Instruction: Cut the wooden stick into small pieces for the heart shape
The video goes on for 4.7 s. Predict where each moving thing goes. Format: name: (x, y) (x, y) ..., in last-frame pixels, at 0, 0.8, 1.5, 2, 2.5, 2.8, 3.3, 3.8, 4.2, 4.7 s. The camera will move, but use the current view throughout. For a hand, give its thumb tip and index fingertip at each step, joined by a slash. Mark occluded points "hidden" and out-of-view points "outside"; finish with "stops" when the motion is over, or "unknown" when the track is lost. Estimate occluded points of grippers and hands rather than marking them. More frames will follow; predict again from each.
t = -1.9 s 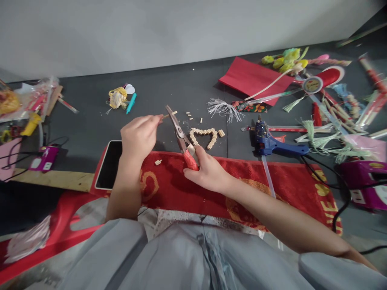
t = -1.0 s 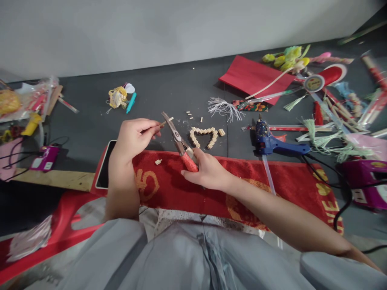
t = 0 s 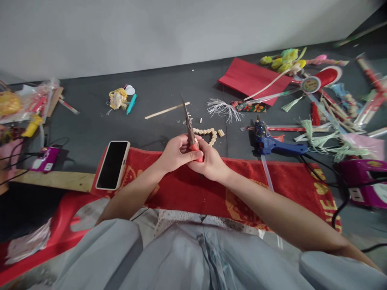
red-handled shears: (191, 133) (194, 135) (179, 143) (178, 145) (177, 149) (179, 146) (194, 131) (191, 133) stops
thin wooden stick: (167, 110) (172, 107) (164, 120) (158, 122) (157, 129) (160, 126) (173, 105) (168, 109) (165, 113) (165, 111)
left hand: (207, 156)/(202, 142) (176, 130)/(178, 126) (157, 127)/(163, 126) (157, 127)/(159, 138) (161, 133)/(158, 142) (163, 128)/(161, 140) (187, 139)/(182, 139) (205, 165)/(202, 145) (206, 166)/(200, 148) (204, 156)/(197, 148)
right hand: (188, 162)/(189, 149) (185, 159)/(195, 153) (184, 170)/(193, 158) (186, 173)/(194, 157) (185, 177)/(194, 163) (185, 172)/(197, 160) (184, 158)/(197, 150) (184, 164)/(189, 150) stops

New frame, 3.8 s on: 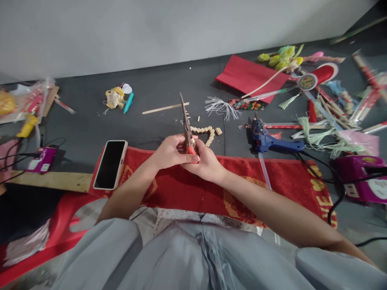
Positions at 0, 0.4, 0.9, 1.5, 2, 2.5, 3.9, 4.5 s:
red-handled shears: (188, 131) (186, 132) (186, 130) (177, 141) (174, 146) (175, 149) (188, 130) (190, 130)
thin wooden stick: (165, 108) (162, 112) (161, 109) (159, 118) (154, 125) (153, 130) (163, 112) (166, 108)
left hand: (202, 164)/(199, 143) (203, 165)/(197, 147) (202, 155)/(194, 147) (155, 123)/(160, 127) (152, 130)/(154, 141) (159, 131)/(153, 145) (202, 163)/(196, 142) (199, 155)/(193, 138)
right hand: (182, 163)/(187, 149) (184, 164)/(188, 150) (184, 161)/(189, 149) (185, 166)/(190, 150) (185, 172)/(189, 155) (186, 174)/(193, 159) (186, 162)/(187, 144) (185, 160)/(191, 148)

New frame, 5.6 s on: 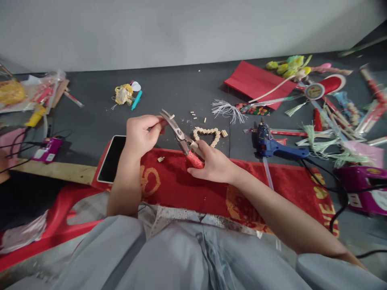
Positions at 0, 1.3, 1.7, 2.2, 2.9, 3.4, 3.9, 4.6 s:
red-handled shears: (183, 140) (193, 134) (201, 128) (198, 129) (195, 130) (200, 126) (185, 138) (183, 144)
thin wooden stick: (165, 120) (173, 115) (181, 102) (177, 105) (170, 113) (179, 102) (171, 118) (165, 124)
left hand: (163, 122)/(165, 131) (173, 121)/(171, 119) (205, 151)/(200, 141) (212, 160)/(206, 139) (212, 162)/(205, 141) (188, 135)/(186, 127) (166, 123)/(170, 122) (165, 126)/(161, 139)
right hand: (189, 169)/(197, 154) (187, 160)/(201, 153) (192, 156)/(198, 144) (190, 161)/(193, 143) (192, 162)/(191, 145) (191, 156)/(201, 146) (189, 165)/(198, 153) (188, 172)/(198, 156)

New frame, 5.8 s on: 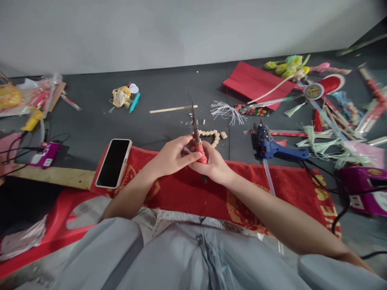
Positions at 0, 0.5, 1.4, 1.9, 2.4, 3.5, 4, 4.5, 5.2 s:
red-handled shears: (197, 133) (195, 132) (196, 132) (187, 139) (186, 141) (188, 145) (187, 143) (200, 133) (191, 136)
thin wooden stick: (174, 109) (173, 110) (171, 110) (170, 119) (167, 122) (165, 129) (168, 124) (179, 105) (166, 117)
left hand: (202, 154)/(201, 143) (210, 161)/(205, 140) (202, 155)/(198, 132) (165, 125)/(171, 119) (164, 128)/(165, 137) (172, 133)/(167, 141) (170, 126)/(169, 137) (195, 144)/(194, 137) (207, 166)/(203, 147)
right hand: (188, 162)/(192, 149) (187, 165)/(191, 149) (190, 163)/(197, 150) (189, 167)/(198, 152) (192, 169)/(199, 156) (200, 170)/(200, 153) (192, 167)/(204, 155) (186, 161)/(194, 151) (183, 169)/(186, 149)

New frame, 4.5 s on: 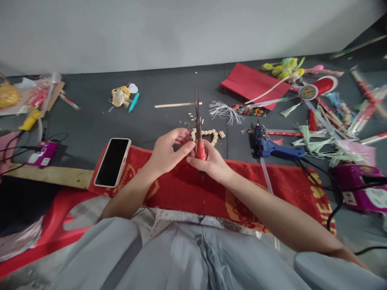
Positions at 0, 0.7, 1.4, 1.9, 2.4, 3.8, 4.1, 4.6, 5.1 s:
red-handled shears: (199, 132) (190, 135) (188, 133) (192, 130) (183, 140) (182, 143) (184, 143) (199, 130) (191, 132)
thin wooden stick: (178, 105) (166, 116) (166, 114) (170, 110) (164, 118) (161, 124) (165, 124) (178, 105) (170, 110)
left hand: (194, 143)/(192, 136) (206, 164)/(201, 146) (204, 159)/(200, 145) (178, 144)/(179, 132) (162, 125)/(166, 128) (162, 125)/(161, 136) (164, 125)/(161, 139) (170, 130)/(175, 131) (207, 159)/(203, 142)
right hand: (185, 159)/(193, 150) (182, 167)/(185, 148) (183, 164)/(184, 146) (187, 161)/(197, 147) (192, 167)/(193, 149) (193, 167)/(195, 155) (192, 168)/(201, 157) (188, 154)/(197, 149) (184, 163)/(189, 149)

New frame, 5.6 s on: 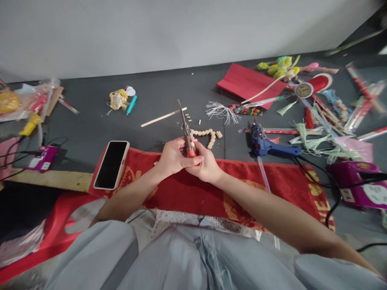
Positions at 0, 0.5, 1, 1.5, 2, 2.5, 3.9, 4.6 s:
red-handled shears: (187, 133) (189, 132) (179, 142) (179, 142) (178, 146) (178, 146) (186, 136) (188, 132)
thin wooden stick: (164, 117) (165, 111) (161, 120) (158, 121) (156, 128) (158, 128) (162, 120) (168, 113)
left hand: (204, 162)/(197, 144) (186, 144)/(193, 136) (158, 128)/(162, 131) (159, 123)/(160, 137) (159, 129)/(159, 139) (161, 129)/(163, 138) (201, 164)/(196, 147) (166, 130)/(167, 129)
right hand: (185, 164)/(184, 147) (184, 162)/(190, 146) (189, 167)/(190, 149) (190, 168)/(190, 150) (191, 169)/(190, 153) (188, 170)/(195, 157) (184, 166)/(183, 149) (187, 160)/(196, 148)

